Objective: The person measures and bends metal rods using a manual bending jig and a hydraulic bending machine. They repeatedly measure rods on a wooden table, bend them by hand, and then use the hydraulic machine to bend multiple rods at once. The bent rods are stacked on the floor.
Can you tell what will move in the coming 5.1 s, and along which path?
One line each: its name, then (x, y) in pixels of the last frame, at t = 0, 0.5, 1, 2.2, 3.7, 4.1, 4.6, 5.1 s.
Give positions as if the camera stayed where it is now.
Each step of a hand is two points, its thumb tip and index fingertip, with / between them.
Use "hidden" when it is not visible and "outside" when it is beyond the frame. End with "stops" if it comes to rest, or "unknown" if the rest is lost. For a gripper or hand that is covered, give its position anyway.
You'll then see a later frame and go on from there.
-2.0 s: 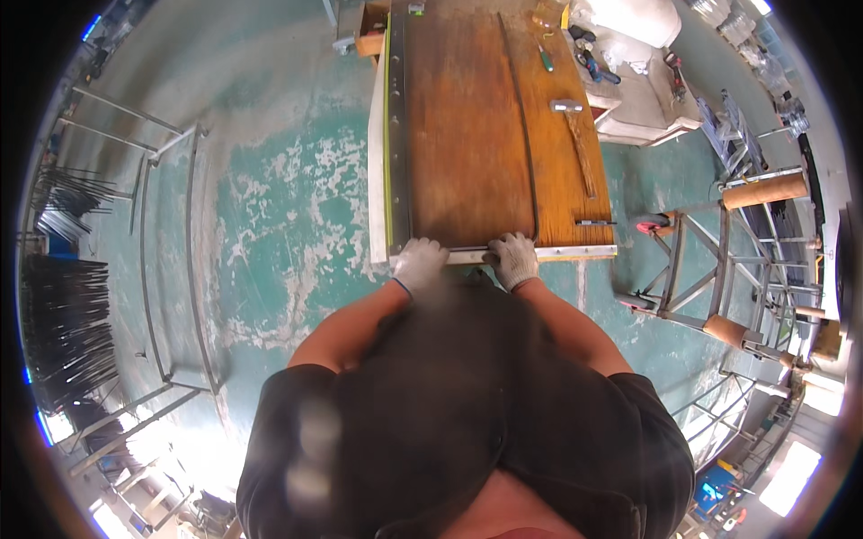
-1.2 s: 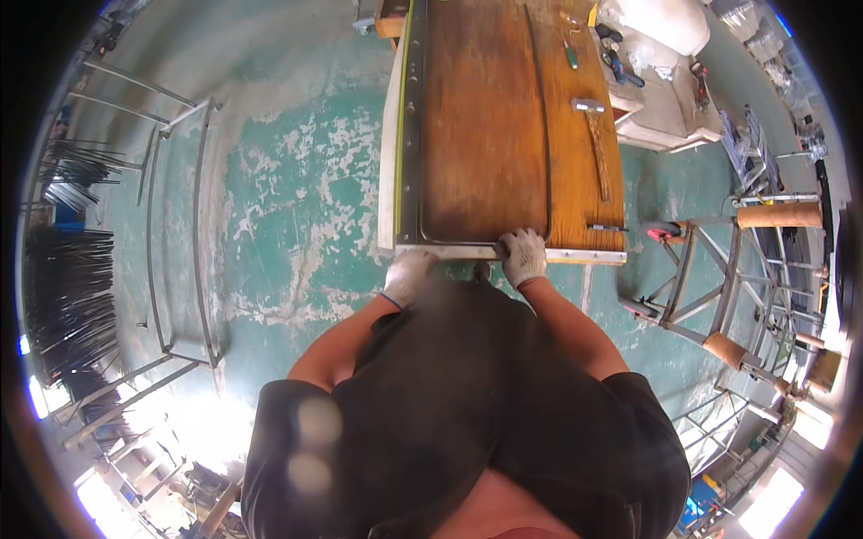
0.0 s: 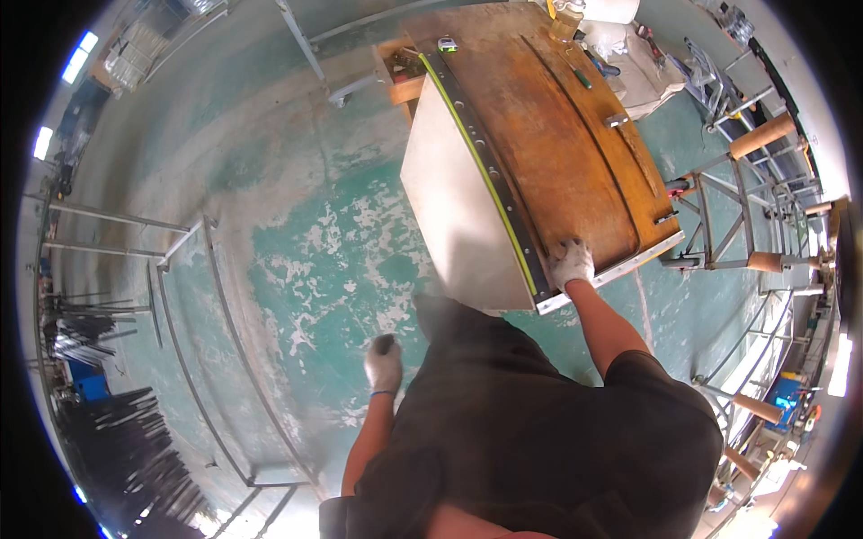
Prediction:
U-shaped bent metal rod: (604, 267) (599, 248) (557, 165) outside outside outside outside (530, 25)
tape measure: (446, 44) (446, 44) (446, 44) (383, 31) (356, 36) (370, 28) (372, 26) (334, 50)
left hand: (395, 343)/(392, 336) (326, 221)/(327, 212) (335, 105)/(340, 95) (383, 34)/(401, 29) (361, 43)/(357, 51) (377, 33)/(373, 40) (377, 34)/(372, 40) (338, 58)/(332, 67)
right hand: (551, 256)/(561, 245) (520, 173)/(540, 177) (460, 82)/(484, 77) (382, 29)/(394, 39) (424, 39)/(436, 43) (425, 13)/(422, 21) (392, 22)/(396, 27) (523, 25)/(531, 30)

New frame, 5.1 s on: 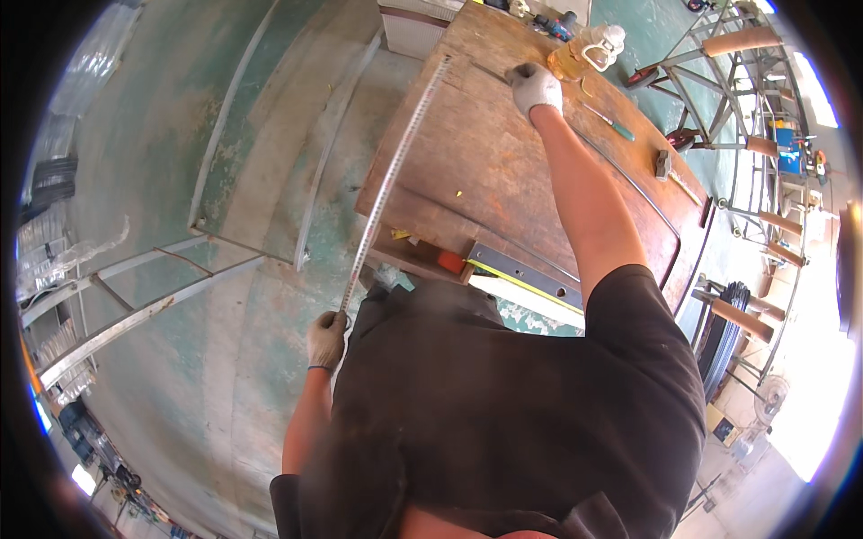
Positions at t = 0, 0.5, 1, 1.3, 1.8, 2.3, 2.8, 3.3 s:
U-shaped bent metal rod: (672, 265) (670, 254) (669, 238) (561, 268) (557, 269) (673, 253) (636, 297) (512, 379)
tape measure: (336, 321) (349, 298) (350, 298) (354, 299) (356, 297) (352, 273) (391, 210) hidden
left hand: (343, 314)/(342, 321) (356, 291)/(353, 298) (357, 292)/(352, 301) (363, 293)/(360, 304) (365, 292)/(361, 302) (363, 264)/(357, 269) (405, 217)/(395, 201) (460, 218)/(469, 186)
right hand: (509, 73)/(517, 69) (523, 89)/(524, 88) (523, 86)/(527, 88) (523, 87)/(528, 87) (521, 88)/(527, 87) (523, 96)/(529, 85) (731, 162)/(729, 121) outside

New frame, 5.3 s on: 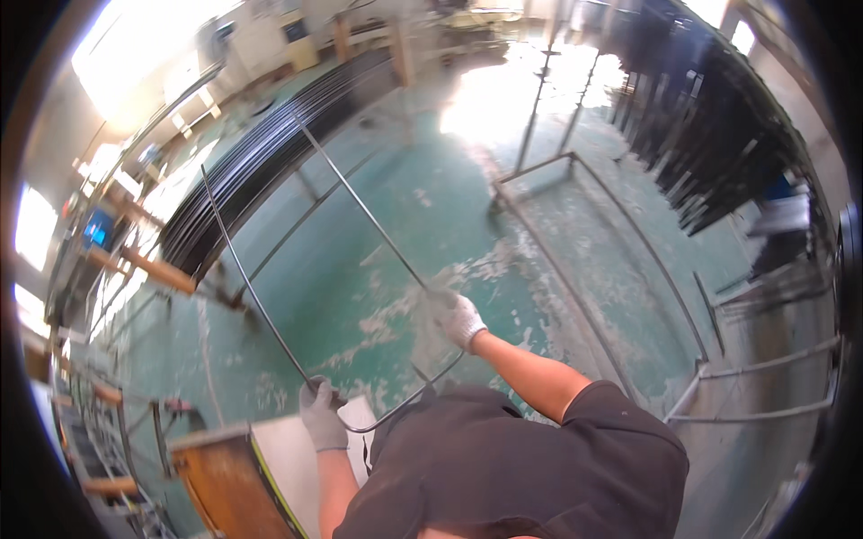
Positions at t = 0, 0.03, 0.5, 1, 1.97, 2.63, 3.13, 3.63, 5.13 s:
U-shaped bent metal rod: (409, 399) (413, 384) (382, 199) (449, 56) outside outside outside hidden hidden
left hand: (325, 383)/(323, 376) (327, 366)/(325, 359) (341, 123)/(358, 123) (456, 25)/(460, 24) (479, 33)/(483, 36) (492, 40)/(495, 42) (495, 55)/(499, 56) (484, 44)/(484, 47) (377, 23)/(374, 22)
right hand: (433, 302)/(434, 294) (440, 290)/(441, 278) (447, 201)/(445, 192) (446, 84)/(449, 79) outside outside outside outside (409, 74)/(406, 77)

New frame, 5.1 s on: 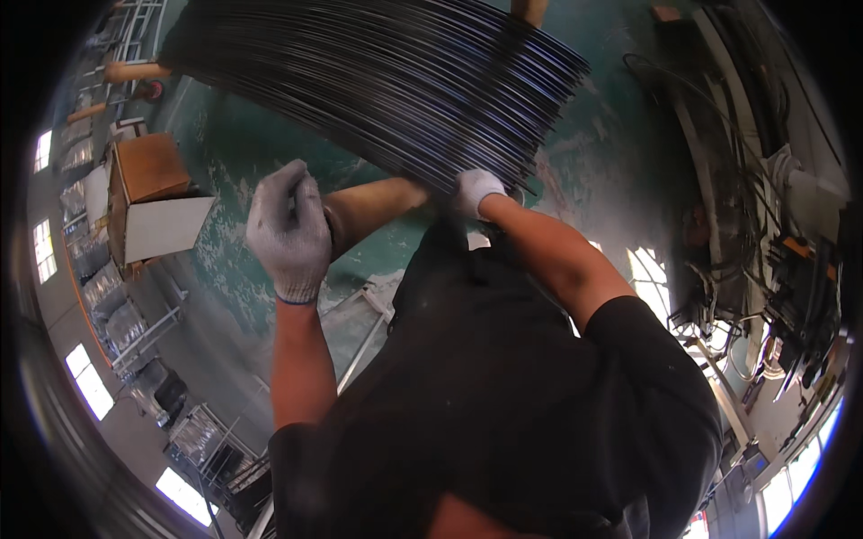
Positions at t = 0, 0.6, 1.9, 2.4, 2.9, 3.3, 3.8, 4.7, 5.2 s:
bundle of straight metal rods: hidden (460, 180) (458, 192) (460, 200) (502, 218) (585, 205) (691, 199) (600, 213) (577, 201)
left hand: (306, 182)/(302, 171) (463, 254)/(470, 247) (473, 182)/(481, 180) (524, 221)/(531, 225) (517, 206)/(524, 211) (594, 166)/(602, 174) (730, 187)/(734, 182) (571, 164)/(573, 165) (545, 152)/(544, 151)
right hand: (458, 198)/(462, 189) (458, 183)/(471, 170) (534, 267)/(557, 252) (537, 244)/(544, 229) (662, 342)/(664, 342) (706, 380)/(713, 385) (714, 307)/(712, 301) (682, 302)/(677, 294) (676, 308)/(668, 302)

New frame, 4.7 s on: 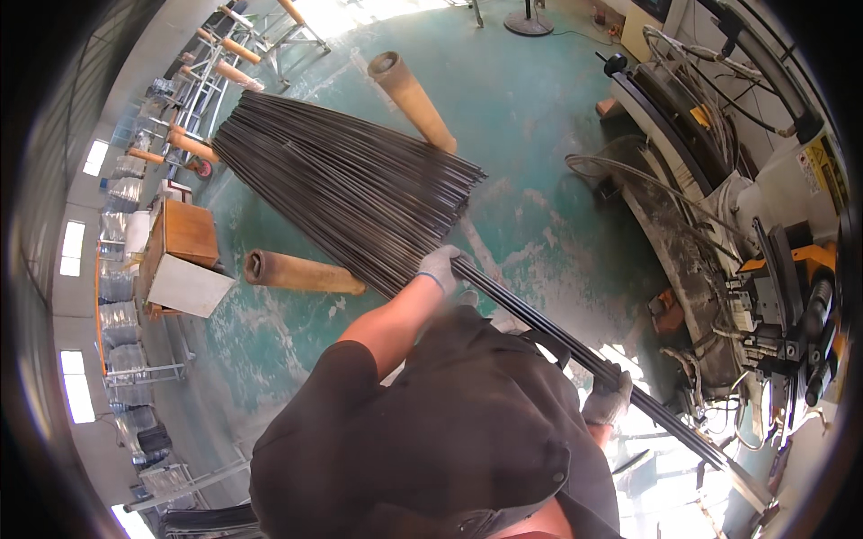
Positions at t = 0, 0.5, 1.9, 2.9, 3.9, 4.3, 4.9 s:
bundle of straight metal rods: (492, 290) (471, 282) (435, 299) (665, 306) (775, 267) (768, 276) (762, 271)
left hand: (458, 249)/(461, 251) (438, 243)/(441, 243) (426, 271)/(429, 274) (625, 195)/(630, 183) (711, 123)/(717, 127) (739, 167)/(741, 171) (731, 154)/(737, 159)
right hand: (614, 371)/(610, 366) (602, 376)/(595, 373) (464, 330)/(473, 320) (693, 401)/(701, 386) (802, 370)/(804, 361) (797, 358)/(791, 349) (792, 360)/(782, 353)

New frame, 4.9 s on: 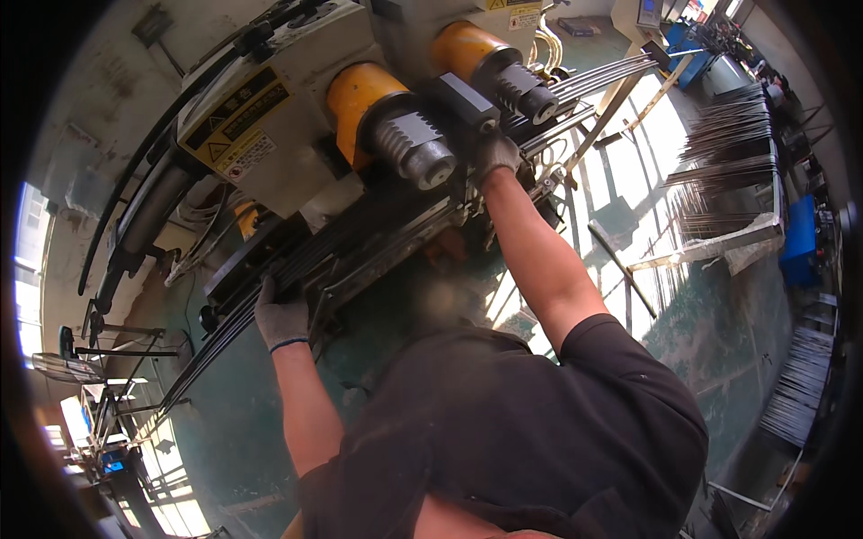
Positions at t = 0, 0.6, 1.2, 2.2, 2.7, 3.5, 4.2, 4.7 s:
bundle of straight metal rods: (384, 216) (385, 219) (363, 224) (293, 274) (286, 280) (320, 260) (400, 254) (400, 254)
left hand: (262, 277)/(266, 263) (263, 273)/(272, 259) (255, 283)/(262, 270) (176, 387)/(179, 371) (176, 391)/(172, 384) (171, 396)/(172, 382) (308, 379)/(307, 376) (348, 327)/(348, 330)
right hand: (489, 121)/(481, 135) (512, 159)/(500, 162) (548, 247)/(538, 255) (508, 311)/(504, 313) (496, 323)/(493, 331) (482, 330)/(484, 336) (473, 285)/(480, 288) (493, 249)/(499, 254)

